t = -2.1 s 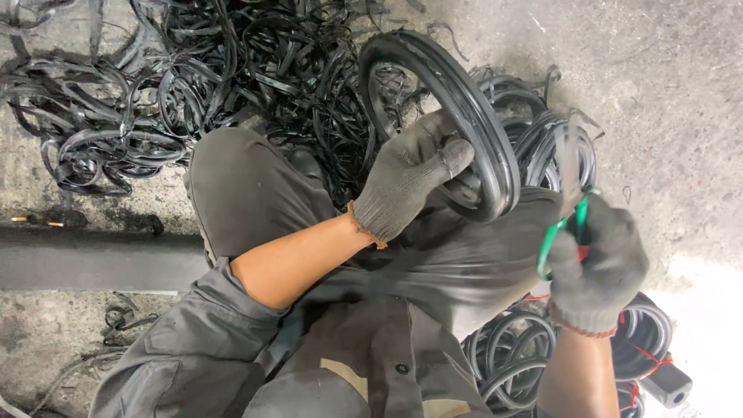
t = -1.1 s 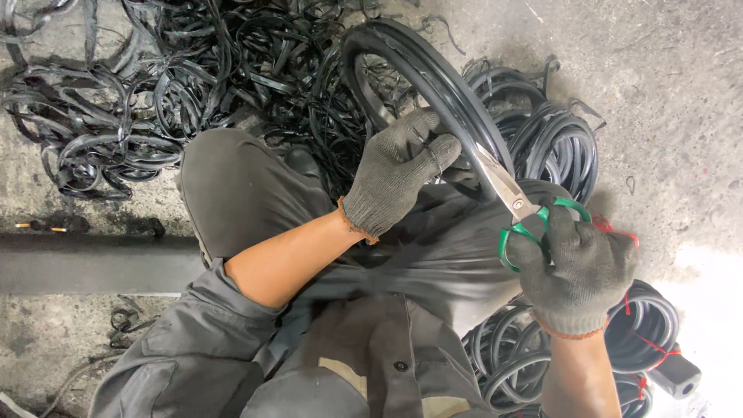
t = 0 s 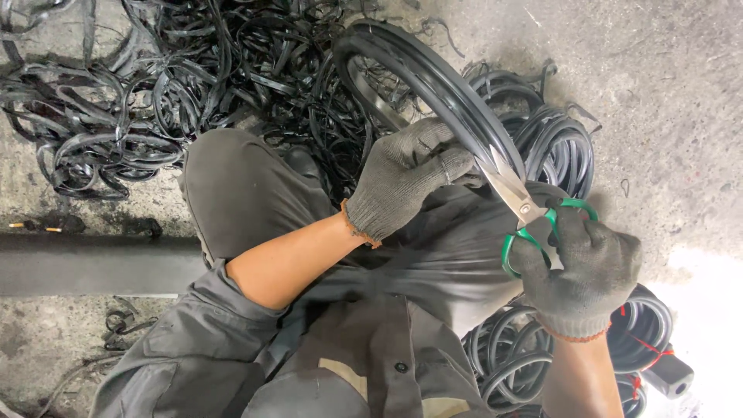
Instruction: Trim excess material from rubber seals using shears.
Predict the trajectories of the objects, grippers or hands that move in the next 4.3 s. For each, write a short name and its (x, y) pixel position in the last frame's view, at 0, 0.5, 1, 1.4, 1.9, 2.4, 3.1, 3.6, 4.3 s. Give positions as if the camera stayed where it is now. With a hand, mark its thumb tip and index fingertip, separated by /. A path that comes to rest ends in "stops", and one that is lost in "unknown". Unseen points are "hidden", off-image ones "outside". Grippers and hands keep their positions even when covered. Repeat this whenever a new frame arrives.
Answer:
black rubber seal ring: (435, 93) (439, 98) (439, 101) (438, 100) (443, 105) (445, 105) (444, 104) (444, 106) (441, 98)
green-handled shears: (526, 210) (528, 208) (527, 210) (522, 204) (529, 205) (522, 202) (529, 202) (532, 201) (519, 196)
left hand: (466, 160)/(477, 140) (463, 158)/(469, 138) (466, 161)/(478, 142) (469, 168)/(473, 146) (470, 172)/(474, 146) (476, 177)/(480, 155) (474, 178)/(479, 157) (465, 161)/(477, 133) (461, 152)/(471, 129)
right hand: (512, 237)/(559, 205) (514, 234)/(565, 206) (519, 237)/(552, 209) (507, 232)/(549, 208) (515, 236)/(559, 213) (514, 236)/(552, 197) (516, 235)/(555, 205) (527, 234)/(553, 198) (507, 229)/(557, 197)

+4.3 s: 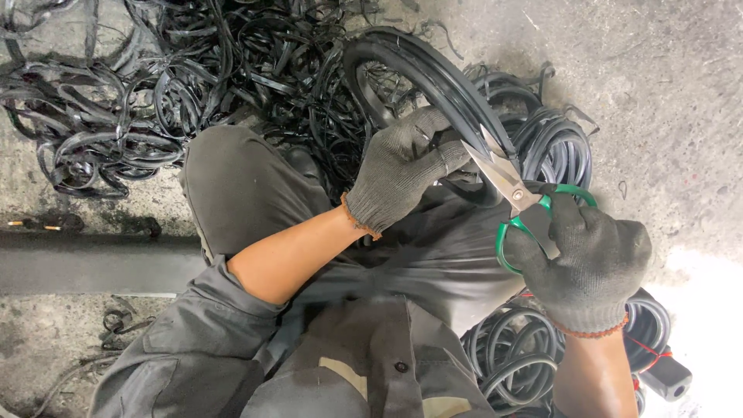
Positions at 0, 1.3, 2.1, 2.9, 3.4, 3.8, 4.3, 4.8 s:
green-handled shears: (519, 196) (524, 194) (533, 193) (530, 211) (532, 209) (535, 215) (534, 207) (534, 205)
left hand: (461, 152)/(471, 130) (473, 167)/(480, 139) (472, 173)/(476, 148) (460, 153)/(473, 136) (460, 150)/(470, 136) (465, 157)/(468, 140) (467, 159)/(475, 136) (468, 158)/(474, 136)
right hand: (508, 229)/(556, 197) (513, 233)/(558, 192) (523, 230)/(558, 194) (516, 241)/(557, 209) (518, 234)/(559, 217) (531, 240)/(563, 216) (520, 234)/(562, 210) (520, 236)/(560, 212)

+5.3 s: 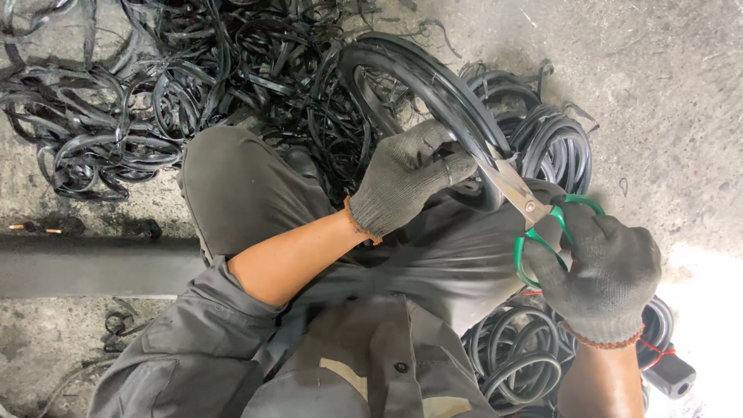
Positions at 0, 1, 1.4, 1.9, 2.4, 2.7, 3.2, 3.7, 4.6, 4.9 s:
black rubber seal ring: (439, 101) (437, 107) (439, 106) (439, 107) (441, 111) (451, 120) (446, 97) (441, 96) stops
green-handled shears: (532, 208) (538, 205) (528, 203) (530, 200) (549, 199) (595, 191) (533, 220) (520, 221) (519, 212) (520, 208)
left hand: (467, 165)/(474, 148) (470, 173)/(475, 153) (475, 181)/(480, 168) (477, 183)/(483, 163) (473, 187)/(477, 166) (472, 181)/(480, 155) (461, 146)/(471, 119) (456, 145)/(466, 122) (456, 141)/(465, 124) (457, 143)/(471, 122)
right hand: (526, 236)/(561, 209) (527, 240)/(557, 212) (522, 241)/(562, 201) (517, 242)/(559, 200) (536, 226)/(562, 202) (589, 208)/(598, 195) (540, 240)/(545, 226) (512, 246)/(542, 230) (507, 240)/(552, 219) (510, 242)/(556, 212)

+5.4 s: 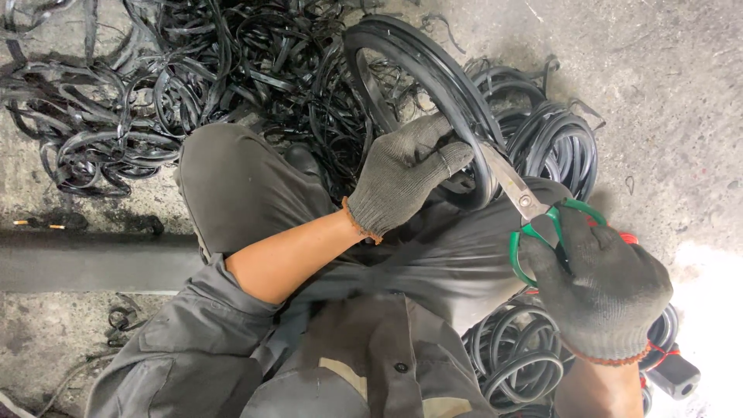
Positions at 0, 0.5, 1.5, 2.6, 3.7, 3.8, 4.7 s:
green-handled shears: (527, 203) (524, 194) (519, 188) (526, 191) (536, 208) (557, 208) (534, 217)
left hand: (466, 153)/(472, 127) (464, 146)/(475, 130) (470, 152)/(475, 122) (475, 168)/(481, 139) (464, 145)/(471, 141) (463, 144)/(476, 125) (463, 145)/(476, 132)
right hand: (520, 240)/(563, 207) (523, 226)/(549, 189) (511, 225)/(542, 188) (509, 227)/(554, 189) (534, 240)/(565, 205) (544, 238)/(566, 213) (526, 250)/(561, 217)

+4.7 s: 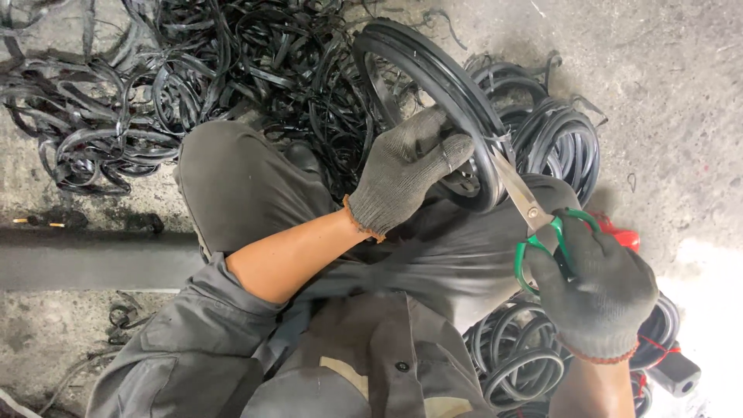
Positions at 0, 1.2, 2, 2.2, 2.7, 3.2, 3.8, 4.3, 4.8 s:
black rubber seal ring: (445, 96) (446, 106) (440, 137) (445, 139) (447, 94) stops
green-handled shears: (534, 215) (535, 199) (516, 189) (521, 202) (528, 209) (522, 204) (523, 196) (522, 188) (518, 180)
left hand: (463, 142)/(476, 129) (476, 163)/(479, 140) (439, 162)/(428, 179) (425, 139)/(439, 138) (447, 124)/(464, 122) (451, 126)/(462, 106) (458, 131)/(469, 109) (463, 133)/(472, 115) (457, 126)/(470, 112)
right hand: (526, 248)/(561, 215) (532, 239)/(570, 202) (524, 223)/(541, 192) (520, 235)/(542, 202) (526, 244)/(558, 209) (514, 236)/(550, 217) (514, 231)/(554, 203) (520, 229)/(550, 191) (515, 213)/(535, 182)

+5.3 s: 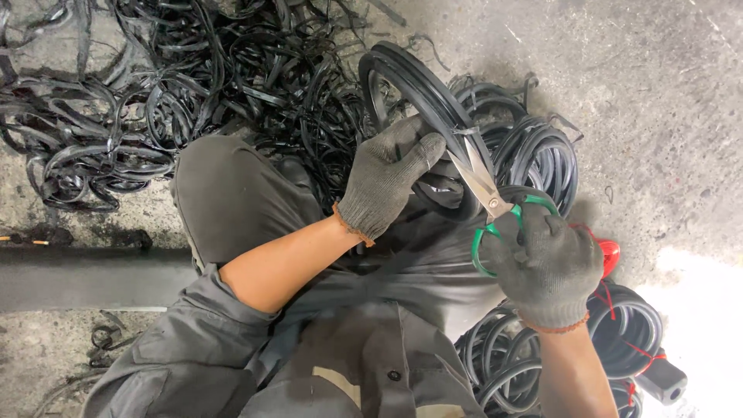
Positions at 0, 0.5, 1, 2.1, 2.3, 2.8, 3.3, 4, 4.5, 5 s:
green-handled shears: (495, 204) (505, 204) (513, 210) (512, 206) (511, 205) (513, 201) (528, 207) (522, 215) (519, 208) (517, 202)
left hand: (437, 142)/(448, 128) (440, 142)/(452, 125) (445, 151)/(458, 138) (459, 166)/(471, 141) (461, 168)/(469, 145) (459, 170)/(462, 140) (464, 176)/(469, 155) (459, 165)/(463, 140) (459, 164)/(465, 137) (463, 170)/(464, 151)
right hand: (487, 238)/(523, 203) (500, 235)/(535, 217) (513, 241)/(539, 211) (506, 241)/(536, 205) (502, 238)/(530, 200) (501, 239)/(535, 201) (533, 234)/(550, 203) (515, 246)/(547, 213) (513, 237)/(546, 209) (514, 235)/(551, 208)

